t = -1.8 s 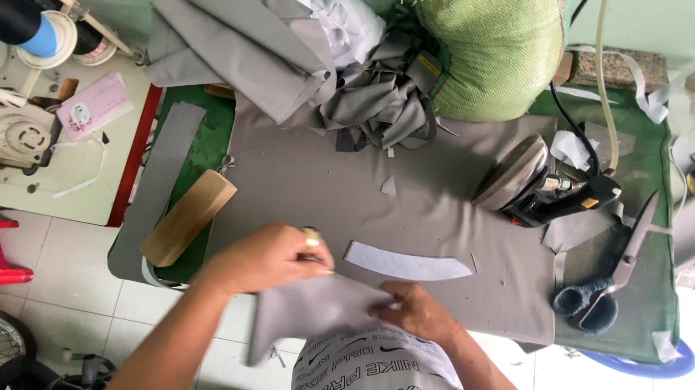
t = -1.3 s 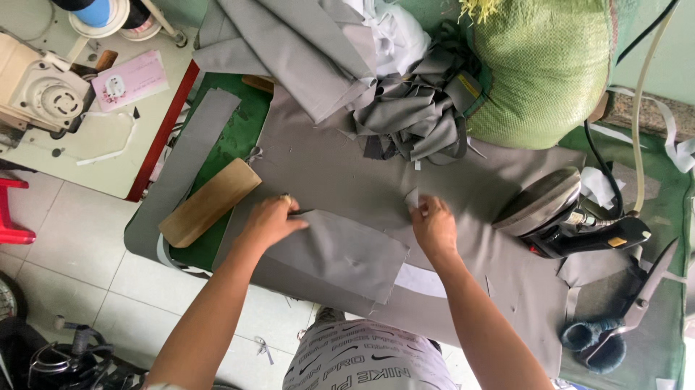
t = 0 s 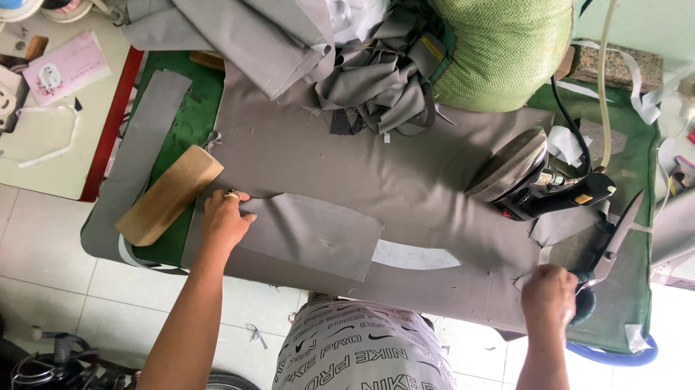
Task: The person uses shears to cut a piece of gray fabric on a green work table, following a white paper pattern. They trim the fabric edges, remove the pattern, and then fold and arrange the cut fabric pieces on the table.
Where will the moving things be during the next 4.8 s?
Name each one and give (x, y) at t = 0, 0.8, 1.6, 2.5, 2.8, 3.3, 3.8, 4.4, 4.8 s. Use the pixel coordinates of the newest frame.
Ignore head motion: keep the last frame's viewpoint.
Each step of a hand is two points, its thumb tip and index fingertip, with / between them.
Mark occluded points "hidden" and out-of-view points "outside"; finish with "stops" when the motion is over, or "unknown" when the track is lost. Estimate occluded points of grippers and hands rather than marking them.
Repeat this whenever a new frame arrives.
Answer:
white curved pattern strip: (410, 257) (408, 257) (401, 258) (398, 258) (397, 257) (394, 258) (391, 259) stops
right hand: (535, 278)/(537, 275) (467, 268)/(467, 265) (421, 274)/(423, 292) (421, 276)/(424, 290) (421, 275)/(424, 291) (420, 275)/(426, 294) (420, 275)/(424, 292) stops

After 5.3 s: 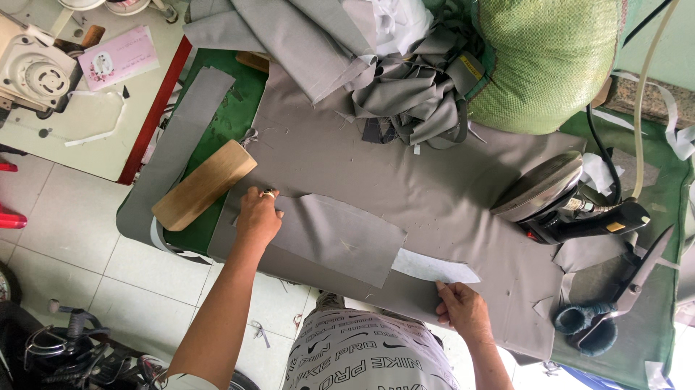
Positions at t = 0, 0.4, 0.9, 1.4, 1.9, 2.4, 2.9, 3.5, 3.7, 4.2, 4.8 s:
curved gray cut fabric piece: (341, 238) (342, 238) (335, 239) (354, 222) (364, 188) (350, 198) stops
white curved pattern strip: (431, 268) (428, 267) (413, 279) (413, 279) (403, 263) (412, 258) (404, 257) (411, 264) (426, 267) (424, 267) (414, 268)
left hand: (279, 217)/(277, 199) (281, 217)/(278, 200) (267, 226)/(257, 218) (283, 207)/(267, 222) (300, 208)/(289, 213) (292, 234)/(284, 242) (281, 235)/(267, 226) (387, 252)/(380, 234) (388, 251)/(384, 246) (365, 258)/(358, 237) (357, 260)/(352, 244)
right hand: (439, 289)/(440, 304) (440, 289)/(441, 305) (401, 247)/(412, 230) (441, 230)/(447, 220) (455, 272)/(472, 264) (471, 274)/(475, 272) (466, 274)/(470, 272) (467, 279)/(470, 278) (469, 282)/(472, 281) (466, 276)/(468, 275) (465, 276)/(465, 275)

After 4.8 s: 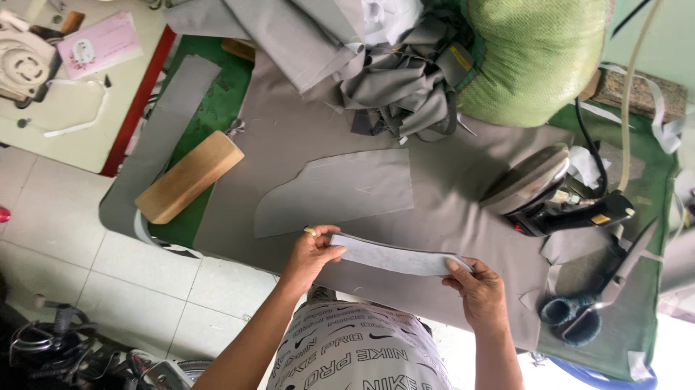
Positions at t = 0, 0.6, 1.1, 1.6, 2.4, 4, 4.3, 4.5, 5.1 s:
curved gray cut fabric piece: (340, 191) (340, 191) (340, 191) (340, 191) (383, 172) (344, 217) (360, 202) (366, 196) (395, 169)
white curved pattern strip: (396, 260) (286, 275) (213, 265) (282, 228) outside hidden hidden hidden hidden
large folded gray fabric panel: (302, 39) (302, 39) (302, 39) (302, 39) (302, 39) (302, 39) (302, 39) (302, 39) (321, 127)
left hand: (345, 254)/(341, 237) (311, 253)/(309, 246) (286, 244)/(279, 245) (289, 215)/(286, 204) (380, 211)/(391, 196) (383, 269)/(378, 269) (328, 188)/(320, 200) (294, 107)/(286, 116) (314, 144)/(320, 138)
right hand: (453, 270)/(453, 269) (411, 250)/(412, 248) unknown

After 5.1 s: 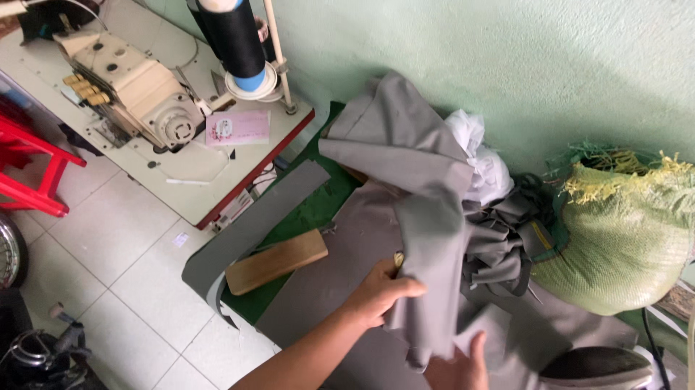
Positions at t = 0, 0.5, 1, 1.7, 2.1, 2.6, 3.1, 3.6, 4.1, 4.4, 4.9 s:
large folded gray fabric panel: (429, 276) (429, 326) (436, 345) (419, 333) (429, 356) (400, 340) (390, 334) (376, 322) (353, 321) (373, 312) (456, 387)
large folded gray fabric panel: (391, 135) (391, 135) (425, 151) outside outside (472, 351) (444, 354) (438, 305) (378, 322) (391, 312) outside
small folded gray fabric offcut: hidden hidden hidden hidden hidden hidden (487, 339) (481, 320) (462, 327) stops
left hand: (422, 291)/(424, 283) (374, 215)/(380, 203) (399, 144)/(391, 150) outside (388, 299)/(376, 304) (343, 334)/(335, 333) (348, 336)/(339, 332) (332, 305)/(326, 332) (334, 325)/(330, 324) (352, 345)/(356, 324) unknown
right hand: (486, 337)/(440, 329) (451, 357)/(454, 342) (440, 386)/outside outside outside/(490, 383) outside (450, 376)/(469, 376) (407, 338)/(422, 320) (450, 376)/(441, 367) (380, 355)/(378, 360) outside

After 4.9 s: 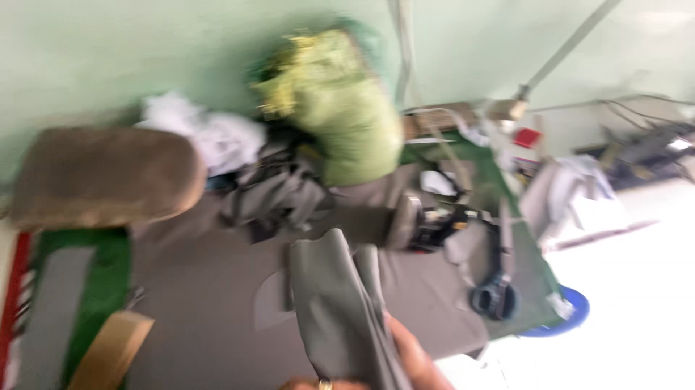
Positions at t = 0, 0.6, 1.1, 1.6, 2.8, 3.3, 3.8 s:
large folded gray fabric panel: (342, 314) (591, 310) (561, 196) stops
large folded gray fabric panel: (364, 303) (627, 312) hidden hidden hidden hidden hidden
small folded gray fabric offcut: (313, 269) (313, 269) (313, 269) (313, 269) (313, 269) (313, 269) (279, 172)
steam iron with black handle: (426, 222) (426, 222) (426, 222) (418, 227) (465, 144) (457, 143) (457, 143)
large shears with blue handles: (500, 271) (500, 271) (500, 271) (500, 271) (500, 271) (500, 271) (500, 244)
crumpled white scrap: (437, 182) (437, 182) (437, 182) (437, 182) (368, 204) (412, 221) hidden
flat gray fabric scrap with tail: (462, 247) (462, 247) (462, 247) (462, 247) (462, 247) (463, 242) (340, 190)
right hand: (382, 323)/(363, 333) (617, 291)/(612, 292) (464, 271)/(473, 237) (428, 250)/(437, 237) (467, 120)/(474, 133) (505, 204)/(515, 198) (494, 259)/(511, 246)

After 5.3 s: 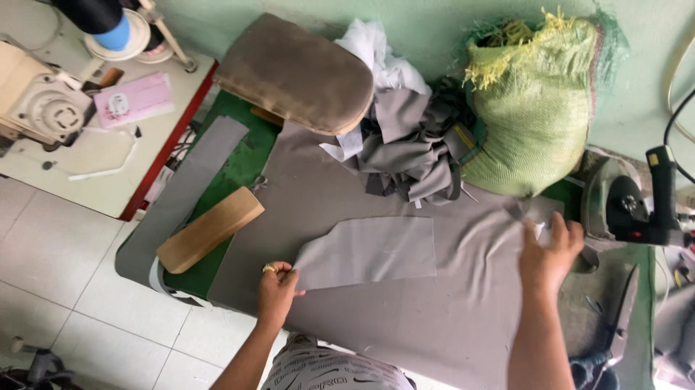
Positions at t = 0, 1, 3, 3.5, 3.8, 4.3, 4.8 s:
curved gray cut fabric piece: (369, 252) (290, 153) (299, 158) stops
tangled bunch of gray fabric scraps: (410, 157) (410, 157) (393, 175) (401, 181) (391, 189) stops
long gray strip with colorful selvage: hidden (453, 135) (536, 275) (408, 312) (409, 305) (404, 317) (402, 320)
left hand: (296, 277)/(293, 276) (303, 188)/(300, 182) (351, 132)/(364, 124) (251, 213)/(261, 201) (267, 258)/(256, 219) (302, 313)/(297, 282) (310, 285)/(309, 274)
right hand: (528, 231)/(555, 221) (467, 151)/(471, 134) unknown

